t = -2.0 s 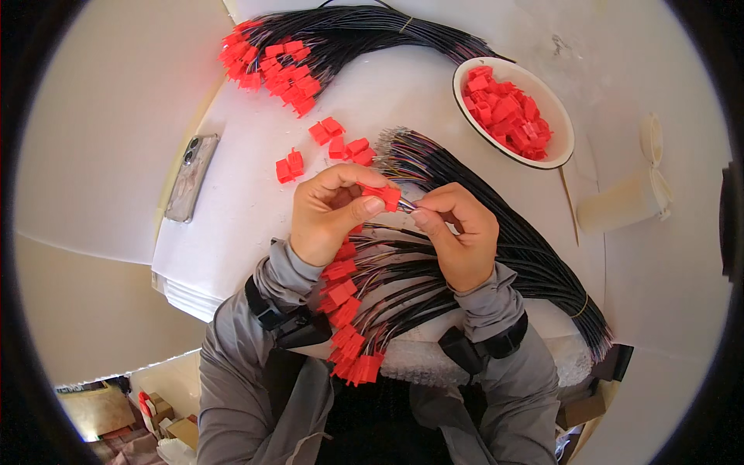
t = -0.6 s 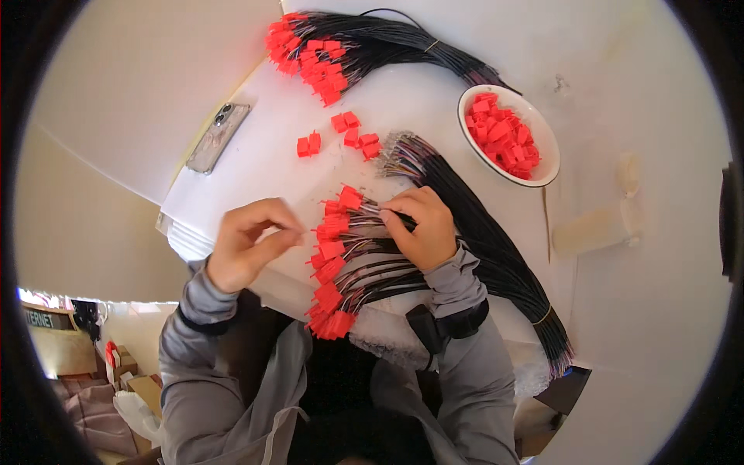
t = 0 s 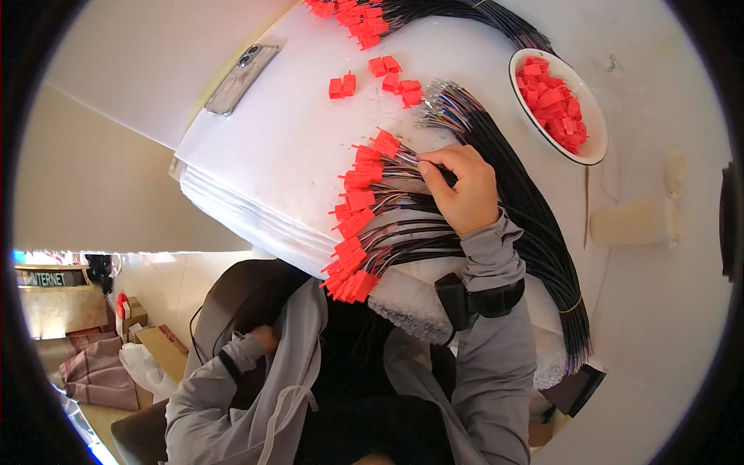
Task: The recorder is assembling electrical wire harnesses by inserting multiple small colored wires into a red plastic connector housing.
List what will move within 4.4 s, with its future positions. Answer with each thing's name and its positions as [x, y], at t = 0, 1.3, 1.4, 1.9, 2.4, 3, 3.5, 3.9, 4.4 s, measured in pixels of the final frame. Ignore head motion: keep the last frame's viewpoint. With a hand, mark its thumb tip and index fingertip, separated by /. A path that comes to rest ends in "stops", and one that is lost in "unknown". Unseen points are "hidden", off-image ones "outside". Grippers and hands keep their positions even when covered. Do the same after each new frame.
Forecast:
black cable with red connector: [425, 163] [426, 172] [427, 174] [425, 175] [427, 174] [429, 169] [443, 169] [434, 161] [440, 162]
right hand: [425, 166]/[426, 160] [425, 174]/[427, 168] [424, 177]/[426, 169] [428, 187]/[427, 173] [431, 185]/[432, 171] [431, 173]/[431, 169] [442, 171]/[443, 166] [435, 161]/[433, 155] [444, 156]/[444, 151]

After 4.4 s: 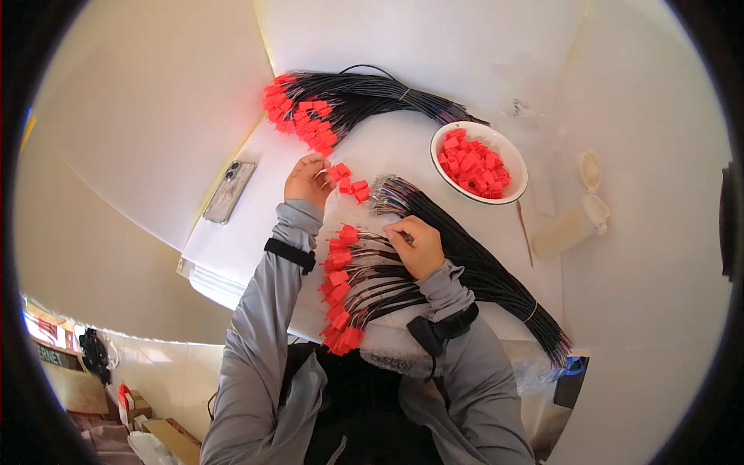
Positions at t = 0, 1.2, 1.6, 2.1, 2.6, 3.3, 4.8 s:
black cable with colored wire ends: hidden hidden hidden hidden [430, 225] [485, 206] [403, 235]
red plastic connector housing: [310, 196] [310, 196] [314, 195] [319, 194] stops
left hand: [317, 164]/[317, 156] [307, 176]/[300, 161] [325, 183]/[328, 170] [319, 194]/[320, 182] [333, 183]/[327, 164] [329, 197]/[334, 177] [371, 223]/[370, 223]
right hand: [391, 233]/[391, 229] [458, 200]/[450, 195] [436, 218]/[439, 210] [438, 224]/[445, 220] [428, 226]/[433, 224] [481, 200]/[482, 197] [399, 236]/[402, 233]

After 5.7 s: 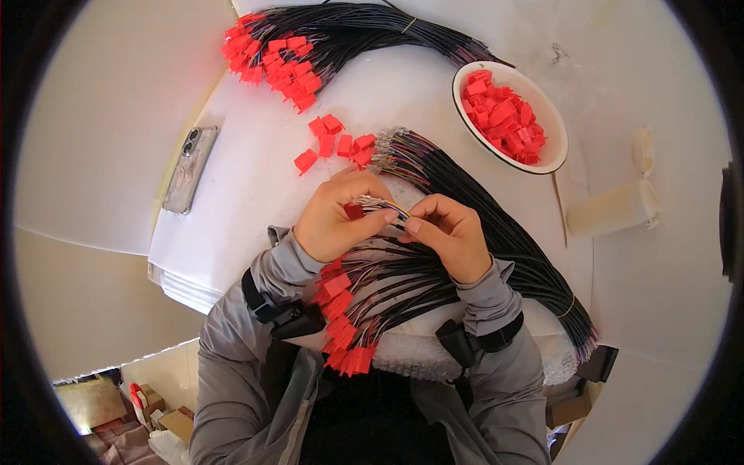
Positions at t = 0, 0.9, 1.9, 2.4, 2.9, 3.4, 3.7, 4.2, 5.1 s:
black cable with colored wire ends: [416, 222] [419, 220] [420, 214] [437, 215] [434, 211] [433, 212] [432, 214] [434, 213] [460, 209]
left hand: [384, 215]/[386, 206] [384, 209]/[386, 203] [378, 213]/[382, 208] [380, 218]/[383, 219] [380, 221]/[390, 198] [380, 218]/[384, 206] [381, 219]/[381, 207] [381, 208]/[374, 204] [312, 153]/[309, 142]
right hand: [411, 221]/[408, 217] [414, 217]/[410, 215] [412, 214]/[412, 210] [427, 204]/[422, 204] [421, 204]/[419, 215] [419, 209]/[415, 216] [415, 214]/[414, 215] [417, 211]/[417, 213] [432, 197]/[429, 197]

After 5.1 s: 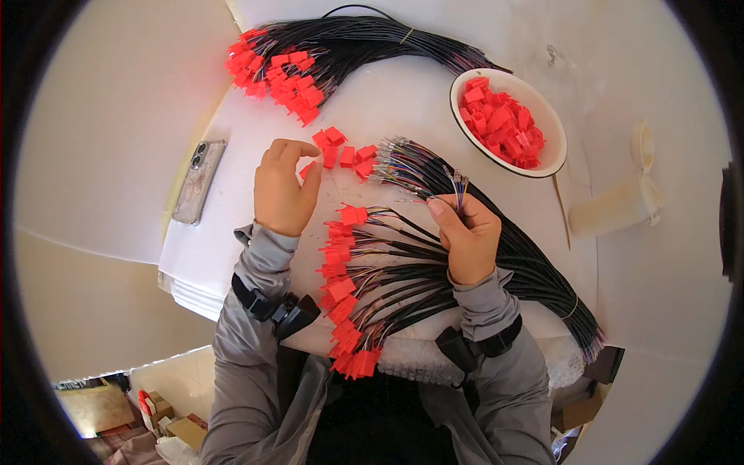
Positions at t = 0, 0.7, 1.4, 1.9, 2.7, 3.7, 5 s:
black cable with colored wire ends: [459, 215] [460, 217] [465, 219] [457, 223] [454, 227] [446, 231] [447, 224]
red plastic connector housing: [308, 172] [377, 194] [382, 196] [387, 201] [391, 210] [391, 208] [391, 214]
left hand: [316, 164]/[313, 154] [363, 196]/[374, 178] [367, 201]/[378, 182] [372, 205]/[381, 187] [379, 215]/[387, 195] [378, 212]/[389, 195] [386, 222]/[389, 206]
right hand: [432, 204]/[430, 204] [432, 205]/[432, 204] [438, 201]/[438, 203] [428, 210]/[432, 211] [422, 211]/[425, 214] [427, 224]/[425, 215] [416, 220]/[419, 218]

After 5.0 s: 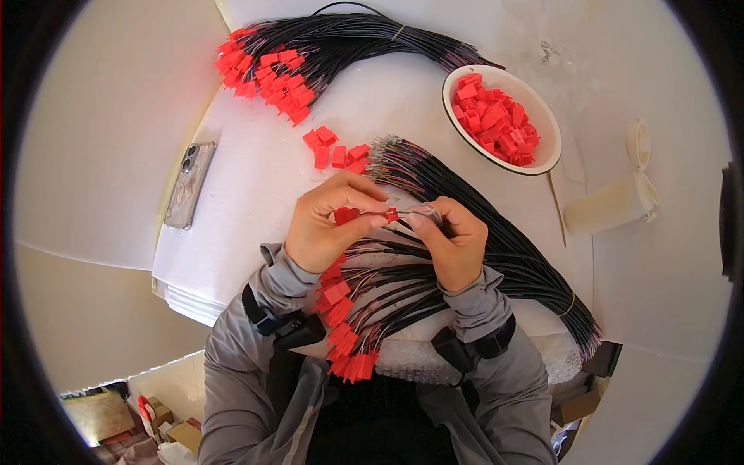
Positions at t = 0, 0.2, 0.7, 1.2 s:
right hand: [410, 221]/[413, 219] [415, 218]/[419, 215] [429, 220]/[433, 209] [423, 217]/[427, 211]

